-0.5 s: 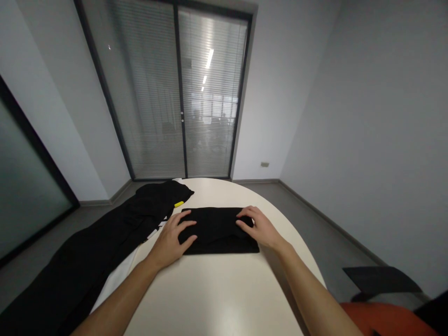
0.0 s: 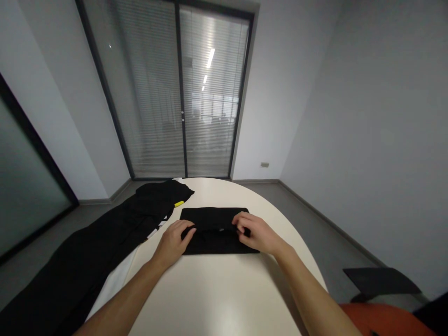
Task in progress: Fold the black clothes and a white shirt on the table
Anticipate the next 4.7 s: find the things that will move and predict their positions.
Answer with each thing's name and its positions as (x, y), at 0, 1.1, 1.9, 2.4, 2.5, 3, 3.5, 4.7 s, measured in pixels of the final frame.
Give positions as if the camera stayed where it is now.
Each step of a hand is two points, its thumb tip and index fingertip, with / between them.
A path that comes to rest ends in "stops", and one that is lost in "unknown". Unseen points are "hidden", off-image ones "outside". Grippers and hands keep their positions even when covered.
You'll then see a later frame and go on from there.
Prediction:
plain black folded garment: (216, 231) (216, 232) (215, 232) (216, 233) (216, 233) (219, 235) (227, 231) (233, 233)
left hand: (194, 229)/(195, 227) (196, 241)/(206, 235) (199, 241)/(203, 239) (198, 244)/(204, 222) (198, 242)/(202, 223) (183, 219)/(190, 217) (198, 241)/(202, 225) (206, 261)/(222, 248)
right hand: (243, 236)/(241, 236) (231, 248)/(225, 244) (223, 237)/(220, 226) (221, 265)/(217, 225) (221, 263)/(215, 229) (241, 239)/(231, 240) (248, 216)/(254, 213) (245, 221)/(251, 215)

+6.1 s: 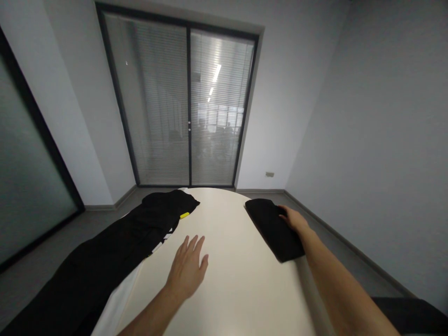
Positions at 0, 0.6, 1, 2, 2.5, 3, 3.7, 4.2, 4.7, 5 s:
black Nike T-shirt: (101, 262) (101, 262) (101, 262) (101, 262) (101, 262) (101, 262) (112, 272) (131, 277) (137, 284) (134, 287)
left hand: (204, 256)/(203, 239) (203, 257)/(203, 241) (202, 258)/(203, 244) (202, 258)/(203, 244) (200, 254)/(201, 242) (173, 239)/(165, 224) (200, 255)/(213, 249) (202, 255)/(203, 240) (208, 257)/(214, 234) (200, 261)/(213, 251)
right hand: (282, 216)/(278, 207) (259, 227)/(258, 214) (266, 228)/(260, 215) (255, 219)/(266, 216) (265, 216)/(271, 211) (234, 234)/(233, 234) (233, 243)/(228, 228) (232, 241)/(228, 245) (237, 231)/(234, 230) (209, 279)/(205, 275)

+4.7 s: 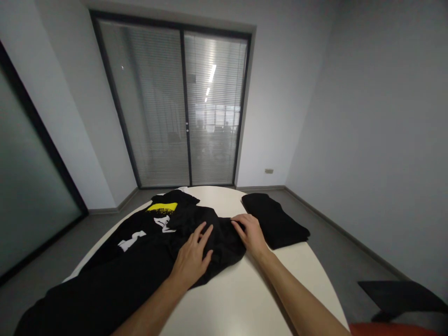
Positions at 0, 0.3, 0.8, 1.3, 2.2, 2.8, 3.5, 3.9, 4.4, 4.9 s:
black Nike T-shirt: (143, 274) (141, 278) (146, 278) (148, 276) (156, 276) (193, 262) (209, 272) (216, 270) (217, 270) (221, 270)
left hand: (208, 248)/(213, 227) (200, 251)/(212, 242) (215, 272)/(218, 273) (217, 266)/(232, 255) (200, 246)/(197, 225) (228, 278)/(235, 266) (215, 254)/(216, 259) (188, 244)/(188, 224) (192, 233)/(196, 227) (207, 249)/(208, 228)
right hand: (234, 223)/(231, 223) (208, 265)/(204, 262) (242, 245)/(236, 240) (249, 229)/(245, 229) (238, 239)/(228, 230) (222, 246)/(223, 230) (221, 246)/(219, 231) (228, 245)/(222, 231) (220, 243)/(221, 232) (225, 228)/(224, 224)

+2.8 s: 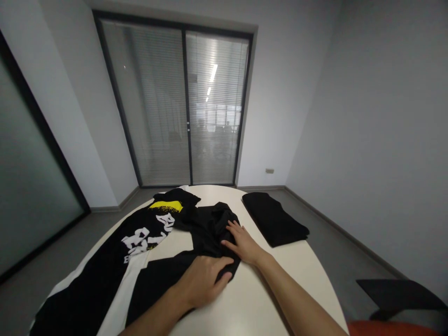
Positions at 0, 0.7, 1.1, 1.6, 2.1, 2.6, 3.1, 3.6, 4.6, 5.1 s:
black Nike T-shirt: (195, 257) (210, 267) (216, 265) (218, 264) (221, 265) (228, 258) (248, 256) (233, 264) (229, 268) (228, 267)
left hand: (228, 272)/(235, 262) (216, 250)/(217, 254) (190, 241)/(189, 221) (194, 230)/(198, 224) (208, 245)/(210, 225) (214, 251)/(220, 247) (236, 296)/(255, 289) (208, 252)/(204, 250) (192, 238)/(191, 227) (176, 220)/(175, 216)
right hand: (223, 243)/(224, 228) (221, 243)/(219, 229) (229, 242)/(222, 229) (220, 239)/(221, 229) (226, 224)/(225, 221) (269, 204)/(268, 202) (274, 206)/(281, 198) (275, 216)/(288, 200) (258, 221)/(265, 209) (263, 211)/(262, 203)

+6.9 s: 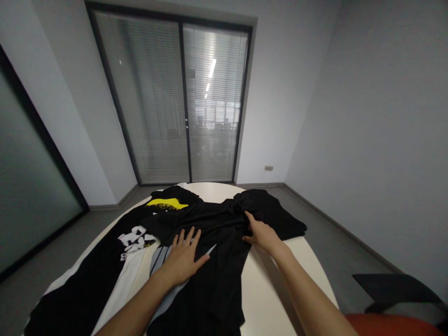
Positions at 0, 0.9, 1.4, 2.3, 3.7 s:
black Nike T-shirt: (210, 261) (219, 264) (218, 265) (218, 266) (221, 258)
left hand: (207, 256)/(200, 231) (207, 286)/(214, 266) (210, 290)/(216, 243) (225, 313)/(224, 268) (179, 214)/(183, 210)
right hand: (245, 238)/(246, 213) (245, 264)/(241, 238) (223, 237)/(221, 228) (210, 239)/(212, 231) (254, 197)/(257, 195)

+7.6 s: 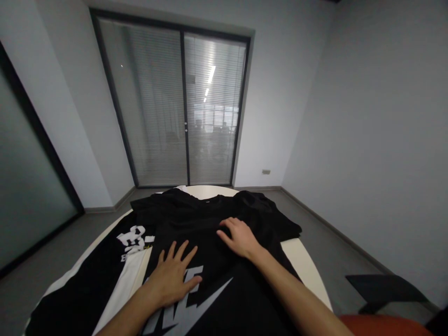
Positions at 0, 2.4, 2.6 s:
right hand: (221, 230)/(222, 225) (196, 261)/(193, 239) (196, 261)/(193, 239)

